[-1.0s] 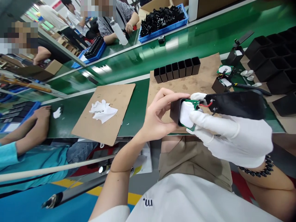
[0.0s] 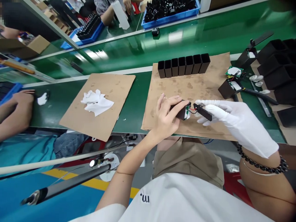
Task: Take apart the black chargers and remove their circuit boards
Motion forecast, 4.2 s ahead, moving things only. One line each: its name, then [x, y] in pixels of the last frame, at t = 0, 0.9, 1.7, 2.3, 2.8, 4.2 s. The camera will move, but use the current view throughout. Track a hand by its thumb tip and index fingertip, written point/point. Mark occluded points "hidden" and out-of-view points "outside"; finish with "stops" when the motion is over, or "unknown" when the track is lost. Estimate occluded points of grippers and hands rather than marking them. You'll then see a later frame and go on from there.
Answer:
black charger shell: [183, 110] [182, 106] [177, 104] [180, 106] [181, 104] [184, 82]
left hand: [175, 112]/[188, 103] [189, 117]/[188, 104] [186, 118]/[184, 106] [175, 111]/[179, 104] [179, 110]/[185, 108] [173, 107]/[173, 105]
right hand: [200, 107]/[195, 106] [192, 114]/[193, 108] [187, 115]/[186, 107] [187, 117]/[182, 112] [185, 116]/[181, 111] [202, 97]/[191, 99]

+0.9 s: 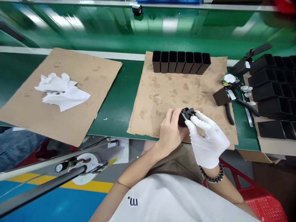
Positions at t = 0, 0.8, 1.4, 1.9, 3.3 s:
black charger shell: [185, 118] [178, 114] [180, 116] [182, 114] [203, 97]
left hand: [183, 123]/[184, 109] [180, 123]/[180, 110] [170, 117]/[175, 109] [175, 116]/[181, 114] [168, 112]/[168, 109]
right hand: [188, 121]/[190, 116] [182, 121]/[182, 113] [182, 124]/[178, 118] [180, 122]/[177, 116] [204, 106]/[191, 106]

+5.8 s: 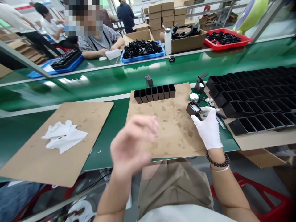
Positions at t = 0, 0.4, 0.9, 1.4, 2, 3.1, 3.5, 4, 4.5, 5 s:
open black charger with board inside: [193, 110] [194, 110] [190, 109] [181, 99] [179, 92] [179, 105] stops
open black charger with black strip: [200, 87] [200, 87] [200, 87] [200, 87] [200, 87] [201, 83] [198, 77] [195, 82] [200, 80] [196, 80]
left hand: [153, 132]/[152, 124] [144, 101]/[137, 89] [166, 107]/[163, 94] [179, 95]/[185, 102] [177, 89]/[186, 95] [181, 113]/[178, 100] stops
right hand: [192, 115]/[202, 110] [192, 115]/[202, 110] [191, 116]/[195, 108] [197, 113]/[197, 108] [195, 114]/[195, 111] [200, 82]/[201, 80] [201, 79]/[194, 78] [197, 82]/[191, 81] [199, 84]/[188, 87] [201, 79]/[196, 81]

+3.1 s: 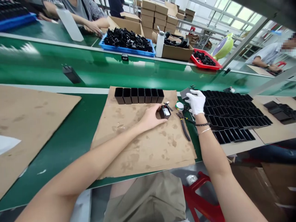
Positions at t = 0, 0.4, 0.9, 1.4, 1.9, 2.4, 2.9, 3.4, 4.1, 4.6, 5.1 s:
open black charger with board inside: [165, 112] [164, 112] [165, 112] [164, 111] [164, 111] [164, 112] [164, 112] [170, 109] [177, 103] stops
green circuit board with white pad: [180, 106] [180, 106] [180, 106] [180, 106] [180, 106] [180, 106] [179, 106] [196, 99] [169, 125] stops
green circuit board with black plug cap: [230, 90] [230, 90] [230, 90] [230, 90] [230, 90] [230, 90] [230, 90] [230, 90] hidden hidden [188, 67]
left hand: [166, 121]/[164, 107] [166, 120]/[165, 106] [166, 120]/[165, 106] [166, 120]/[165, 106] [166, 120]/[165, 106] [165, 120]/[164, 107] [166, 120]/[164, 106] [172, 117]/[171, 104] [159, 119]/[161, 116] [155, 119]/[156, 122] [151, 112]/[151, 115]
right hand: [187, 93]/[187, 91] [190, 92]/[185, 90] [188, 94]/[183, 92] [188, 97]/[179, 97] [190, 92]/[185, 93] [185, 97]/[185, 94] [177, 111]/[175, 102] [204, 99]/[190, 89] [191, 85]/[187, 80] unknown

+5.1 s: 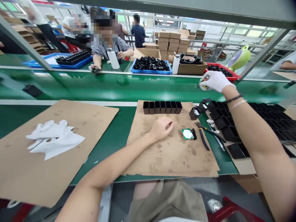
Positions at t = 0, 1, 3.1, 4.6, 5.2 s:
green circuit board with black plug cap: [204, 83] [168, 147] [188, 181] [168, 146] [165, 147]
black charger shell: [146, 107] [144, 123] [173, 172] [168, 149] [168, 151]
left hand: [173, 121]/[173, 124] [152, 134]/[140, 118] [183, 184]/[183, 159] [143, 151]/[142, 146] [163, 160]/[156, 139]
right hand: [199, 86]/[201, 85] [167, 154]/[160, 151] [185, 182]/[180, 174] [173, 154]/[167, 148] [171, 145]/[169, 135]

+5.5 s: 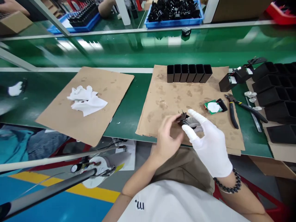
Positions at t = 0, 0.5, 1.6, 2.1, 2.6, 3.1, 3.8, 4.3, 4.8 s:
black charger shell: [185, 121] [187, 121] [188, 120] [190, 122] [189, 119] [204, 104] [213, 85] [211, 52] [205, 51]
left hand: [182, 128]/[182, 115] [188, 132]/[181, 110] [190, 127]/[190, 122] [182, 125]/[189, 121] [168, 115]/[164, 111] [168, 117]/[166, 113] [168, 117]/[167, 114] [167, 117]/[166, 114] [171, 92]/[162, 63]
right hand: [183, 124]/[187, 111] [188, 116]/[182, 110] [189, 126]/[185, 115] [191, 128]/[186, 120] [192, 122]/[187, 117] [214, 103]/[195, 101] [223, 88]/[203, 85] [215, 42]/[216, 46] unknown

